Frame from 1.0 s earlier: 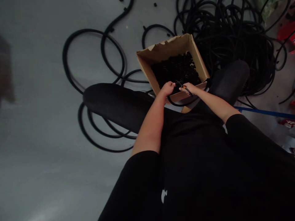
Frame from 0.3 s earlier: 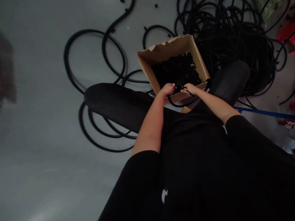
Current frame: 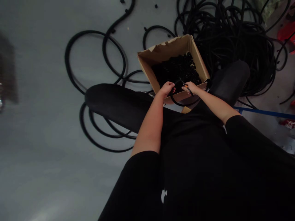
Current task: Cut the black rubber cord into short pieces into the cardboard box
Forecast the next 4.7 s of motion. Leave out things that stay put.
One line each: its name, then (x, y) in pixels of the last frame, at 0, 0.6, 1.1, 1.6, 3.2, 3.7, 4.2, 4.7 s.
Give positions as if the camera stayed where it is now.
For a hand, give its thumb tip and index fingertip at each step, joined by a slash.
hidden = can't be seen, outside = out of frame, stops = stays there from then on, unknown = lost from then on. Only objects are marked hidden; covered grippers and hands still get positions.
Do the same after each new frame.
left hand: (174, 85)/(174, 85) (171, 84)/(173, 87) (176, 86)/(176, 90) (172, 82)/(172, 85) (177, 87)/(177, 91) (178, 84)/(178, 89) (173, 77)/(173, 82) (184, 87)/(181, 88)
right hand: (182, 90)/(185, 89) (182, 91)/(186, 89) (181, 89)/(185, 86) (181, 92)/(184, 90) (183, 92)/(184, 93) (182, 92)/(184, 92) (181, 91)/(182, 90) (178, 83)/(181, 83)

